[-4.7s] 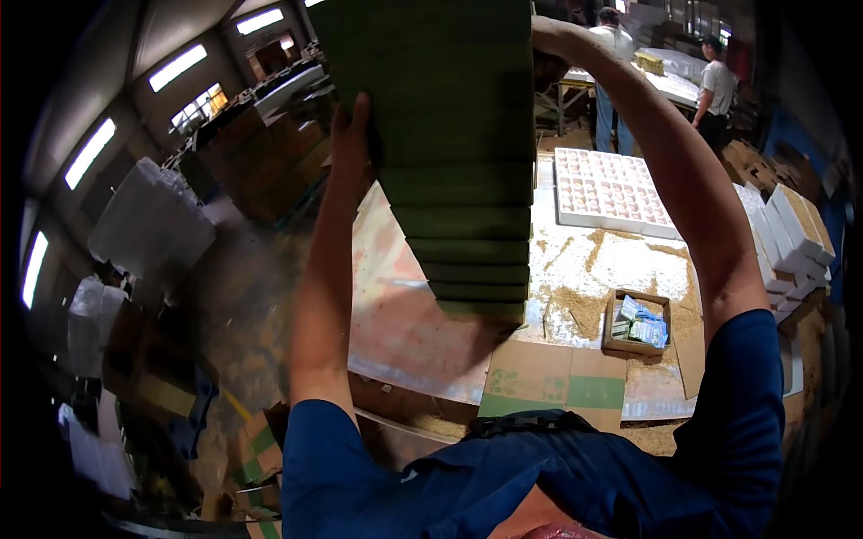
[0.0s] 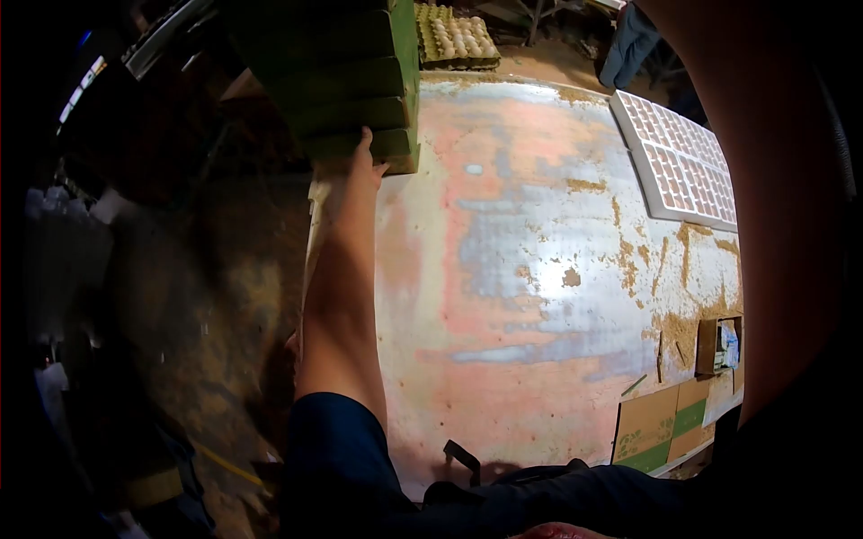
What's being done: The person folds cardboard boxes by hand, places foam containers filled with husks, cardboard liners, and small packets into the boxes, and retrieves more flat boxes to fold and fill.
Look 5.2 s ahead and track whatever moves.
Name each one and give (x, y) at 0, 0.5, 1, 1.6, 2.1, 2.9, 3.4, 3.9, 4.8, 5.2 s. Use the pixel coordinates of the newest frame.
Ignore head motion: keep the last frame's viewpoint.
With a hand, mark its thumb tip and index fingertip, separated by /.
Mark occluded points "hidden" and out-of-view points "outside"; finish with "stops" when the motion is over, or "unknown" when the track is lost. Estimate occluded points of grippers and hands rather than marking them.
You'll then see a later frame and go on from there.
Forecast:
tall stack of green boxes: hidden hidden (331, 42) (331, 39) (334, 37) (329, 16) (442, 7) stops
green and brown cardboard box: (670, 420) (670, 420) (670, 420) (670, 420) (670, 420) (670, 420) (671, 437) (684, 440) (694, 449) (729, 480)

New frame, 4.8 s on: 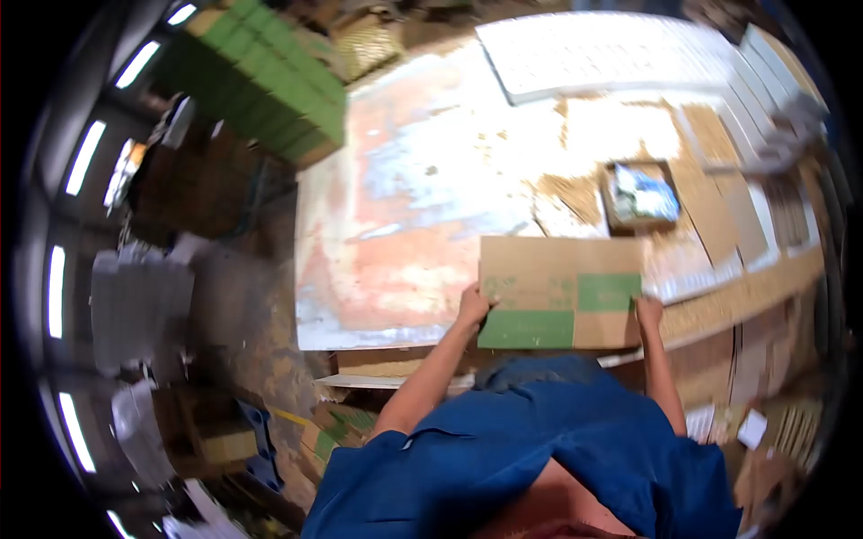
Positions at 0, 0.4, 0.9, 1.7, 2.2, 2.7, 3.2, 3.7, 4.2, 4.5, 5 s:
green and brown cardboard box: (560, 291) (525, 285) (513, 300) (573, 298) (576, 288) (573, 280) (566, 275) (564, 276) (591, 293) (586, 285) (584, 291)
left hand: (499, 299)/(495, 287) (450, 290)/(446, 275) (453, 299)/(458, 299) (493, 303)/(496, 287) (488, 271)/(490, 225) (527, 260)/(505, 220) (542, 283)/(545, 258) (528, 284)/(516, 242) (537, 283)/(507, 238) (539, 282)/(517, 240) (528, 272)/(521, 240)
right hand: (633, 295)/(637, 296) (643, 261)/(637, 254) (627, 230)/(628, 229) (635, 254)/(643, 225) (621, 244)/(617, 226) (611, 220)/(613, 216) (595, 235)/(597, 228) (600, 232)/(597, 226) (636, 236)/(637, 234) (659, 281)/(673, 242) (612, 292)/(606, 281)

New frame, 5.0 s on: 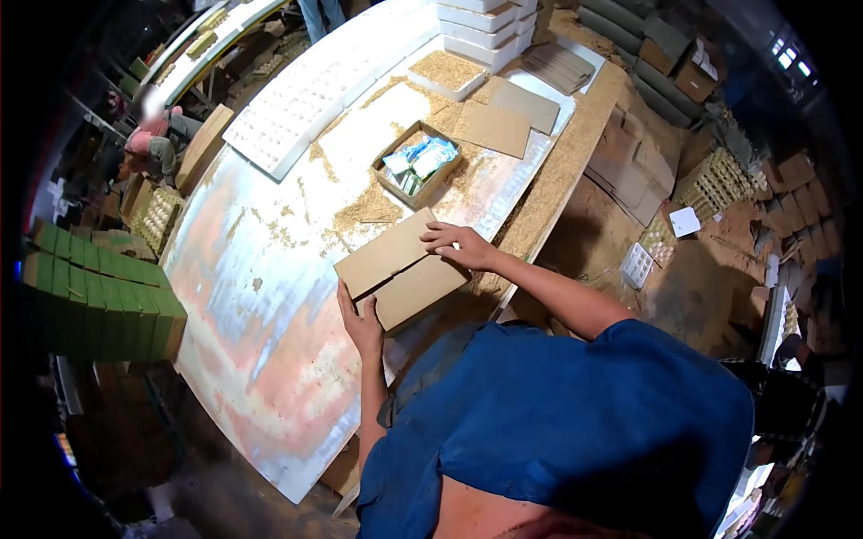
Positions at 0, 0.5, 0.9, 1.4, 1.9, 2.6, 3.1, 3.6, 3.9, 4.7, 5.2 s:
green and brown cardboard box: (402, 269) (395, 267) (416, 307) (421, 293) (447, 248) (448, 241) (446, 240) (447, 238) (451, 231) (465, 247) (451, 227)
foam container filled with husks: (446, 73) (446, 73) (446, 73) (446, 73) (446, 73) (442, 72) (435, 84) (441, 82) (445, 110) (446, 213) (453, 227)
left hand: (370, 295)/(344, 278) (360, 299)/(345, 283) (329, 304)/(355, 321) (355, 299)/(363, 294) (406, 271)/(405, 272) (408, 262)/(410, 262) (408, 261)/(410, 260) (407, 260)/(408, 259) (405, 246)/(402, 243) (398, 245)/(403, 241) (449, 216)/(419, 184)
right hand: (442, 250)/(430, 247) (442, 290)/(440, 248) (451, 275)/(448, 235) (412, 238)/(418, 227) (422, 179)/(435, 185) (458, 88)/(460, 90) (462, 84)/(467, 86) (469, 80)/(469, 88) (499, 96)/(497, 99) (493, 183)/(489, 187) (491, 197)/(482, 181)

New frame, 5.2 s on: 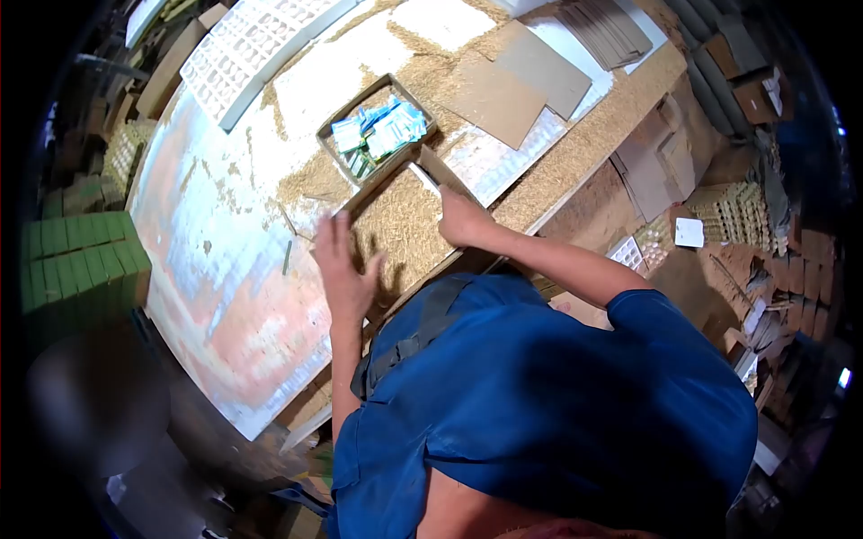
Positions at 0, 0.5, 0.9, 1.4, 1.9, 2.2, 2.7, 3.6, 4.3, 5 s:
cardboard liner sheet: (491, 100) (494, 95) (502, 90) (419, 121) (393, 235) (397, 230) (401, 241) stops
small colorful printed packet: hidden hidden hidden hidden hidden hidden hidden (356, 132) (270, 285) (270, 285)
left hand: (381, 250)/(343, 211) (422, 263)/(408, 212) (413, 262)/(407, 213) (366, 260)/(365, 250) (377, 273)/(372, 245) (410, 281)/(404, 239) (407, 264)/(407, 226) (409, 264)/(407, 228) (335, 282)/(325, 268) (371, 265)/(340, 249)
right hand: (449, 217)/(445, 185) (500, 134)/(507, 99) (519, 123)/(521, 121) (495, 89)/(475, 75) (388, 203)/(385, 201) (361, 152)/(361, 147) (351, 146)/(346, 137) (359, 134)/(359, 126) (412, 148)/(406, 133) (428, 224)/(431, 205)

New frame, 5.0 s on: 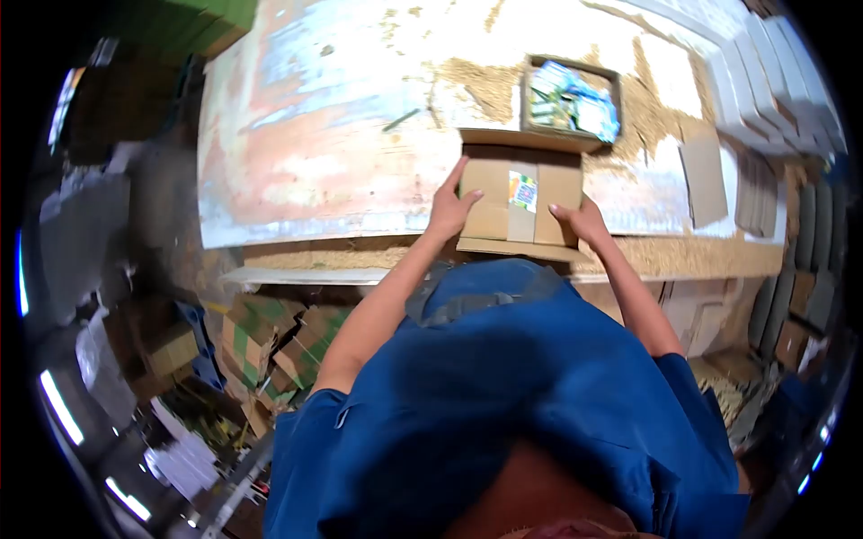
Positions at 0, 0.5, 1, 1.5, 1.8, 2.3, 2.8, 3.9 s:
green and brown cardboard box: (520, 195) (437, 122) (412, 88) (412, 88) (412, 88) (412, 88) (412, 88) hidden
left hand: (481, 193)/(466, 156) (373, 139)/(369, 118) (360, 247)/(362, 239) (392, 332)/(390, 326) (412, 365)/(412, 360) (370, 368)/(369, 362) (369, 381)/(370, 376) (349, 370)/(350, 363)
right hand: (553, 206)/(562, 194) (467, 133)/(497, 138) (490, 104)/(487, 111) (445, 215)/(447, 219) (403, 247)/(405, 249) (345, 278)/(348, 277) (302, 321)/(306, 321) (315, 320)/(319, 318)

